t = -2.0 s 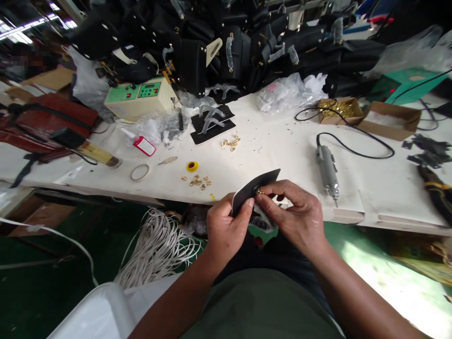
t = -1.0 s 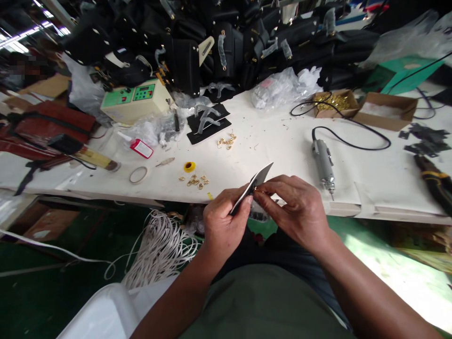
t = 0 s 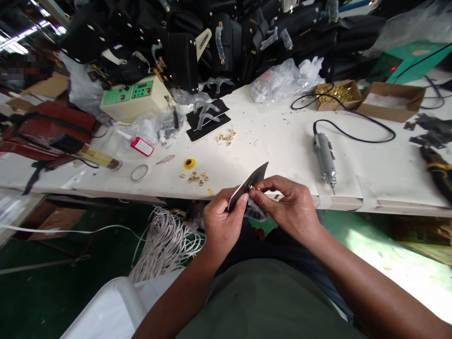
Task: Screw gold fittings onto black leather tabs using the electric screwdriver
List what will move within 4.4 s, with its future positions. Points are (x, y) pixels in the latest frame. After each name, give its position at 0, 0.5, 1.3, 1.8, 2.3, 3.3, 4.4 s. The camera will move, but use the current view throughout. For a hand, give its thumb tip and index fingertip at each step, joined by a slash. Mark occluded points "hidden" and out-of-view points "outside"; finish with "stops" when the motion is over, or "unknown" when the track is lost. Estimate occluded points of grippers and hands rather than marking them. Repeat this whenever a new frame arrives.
black leather panel with beige striped back: (247, 187) (248, 190) (250, 200) (257, 208) (256, 223) (260, 245) (259, 253)
gold ring fitting: (251, 188) hidden hidden hidden hidden (259, 234) (259, 235)
left hand: (245, 196)/(246, 192) (247, 201)/(253, 197) (251, 214)/(252, 194) (261, 227)/(256, 201) (248, 211)/(251, 199) (255, 239)/(253, 240) (257, 247)/(260, 240)
right hand: (253, 192)/(255, 194) (253, 193)/(256, 199) (250, 222)/(253, 202) (259, 214)/(257, 211) (263, 209)/(260, 213) (278, 249)/(256, 230) (275, 254)/(254, 229)

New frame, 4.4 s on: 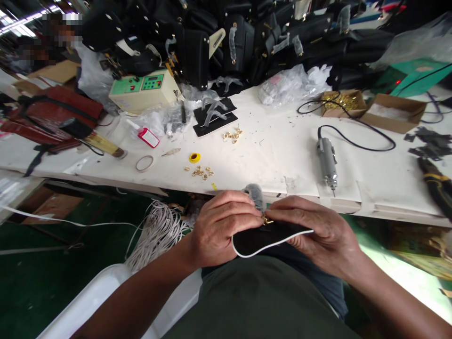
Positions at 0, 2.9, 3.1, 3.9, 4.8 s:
black leather panel with beige striped back: (267, 237) hidden hidden (264, 208) (261, 208)

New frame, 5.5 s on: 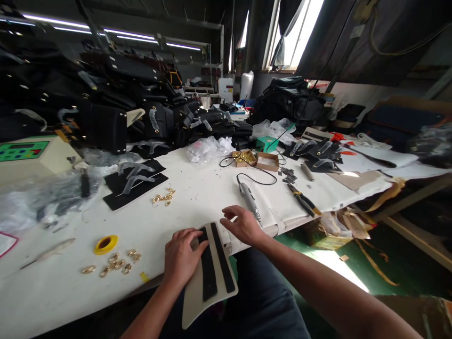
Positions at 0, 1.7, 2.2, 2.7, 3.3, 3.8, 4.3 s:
black leather panel with beige striped back: (208, 271) (209, 252) hidden hidden (208, 264) (209, 272) (209, 273)
right hand: (222, 219)/(222, 213) (247, 175)/(248, 173) (245, 172)/(248, 170) (256, 179)/(257, 179) (287, 194)/(285, 195) (273, 184)/(273, 187) (251, 181)/(252, 184)

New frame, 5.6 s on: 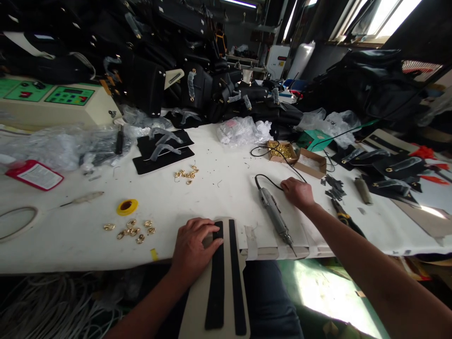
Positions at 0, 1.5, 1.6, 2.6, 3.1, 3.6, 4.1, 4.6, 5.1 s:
right hand: (283, 184)/(283, 187) (283, 185)/(285, 189) (283, 185)/(285, 188) (221, 236)/(220, 239) (221, 236)/(223, 237) stops

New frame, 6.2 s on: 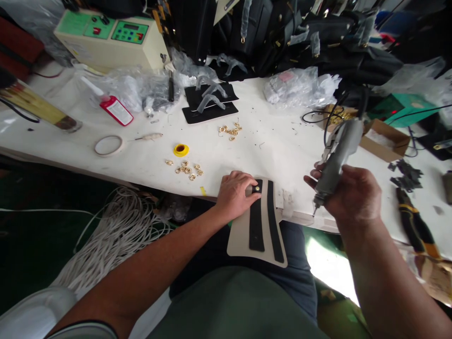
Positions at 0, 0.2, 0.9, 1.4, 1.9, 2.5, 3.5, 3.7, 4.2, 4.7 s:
gray electric screwdriver: (338, 162) (329, 155) (298, 164) (292, 163) (285, 165) (286, 164) (280, 157) (293, 161) (309, 143) (311, 178)
left hand: (258, 195)/(256, 187) (259, 196)/(256, 187) (258, 195)/(256, 186) (259, 196)/(256, 187) (259, 194)/(256, 186) (259, 196)/(257, 187) (259, 195)/(256, 189) (259, 195)/(257, 188) (260, 195)/(257, 188) (256, 193)/(255, 175)
right hand: (337, 164)/(321, 167) (295, 158)/(295, 168) (264, 165)/(271, 177) (260, 166)/(266, 177) (255, 170)/(263, 176) (256, 170)/(265, 175) (253, 168)/(262, 177) (260, 166)/(267, 176) (284, 154)/(294, 159) (272, 186)/(272, 174)

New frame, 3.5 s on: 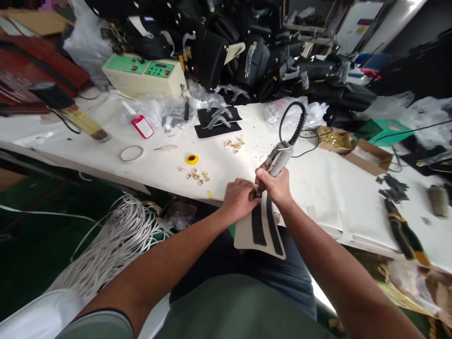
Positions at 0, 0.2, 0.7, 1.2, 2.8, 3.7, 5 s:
black leather panel with beige striped back: (259, 222) (260, 222) (259, 220) (257, 220) (252, 239) (269, 276) (269, 272)
gray electric screwdriver: (275, 163) (284, 165) (298, 154) (303, 184) stops
left hand: (259, 200)/(257, 194) (259, 200)/(257, 193) (260, 200)/(258, 194) (257, 199)/(256, 182) (253, 246)/(249, 235) (256, 261)/(263, 263) (260, 265)/(263, 261)
right hand: (254, 172)/(262, 182) (260, 171)/(266, 181) (280, 163)/(289, 168) (271, 192)/(271, 182) (287, 231)/(270, 229) (273, 274)/(265, 264) (282, 265)/(269, 263)

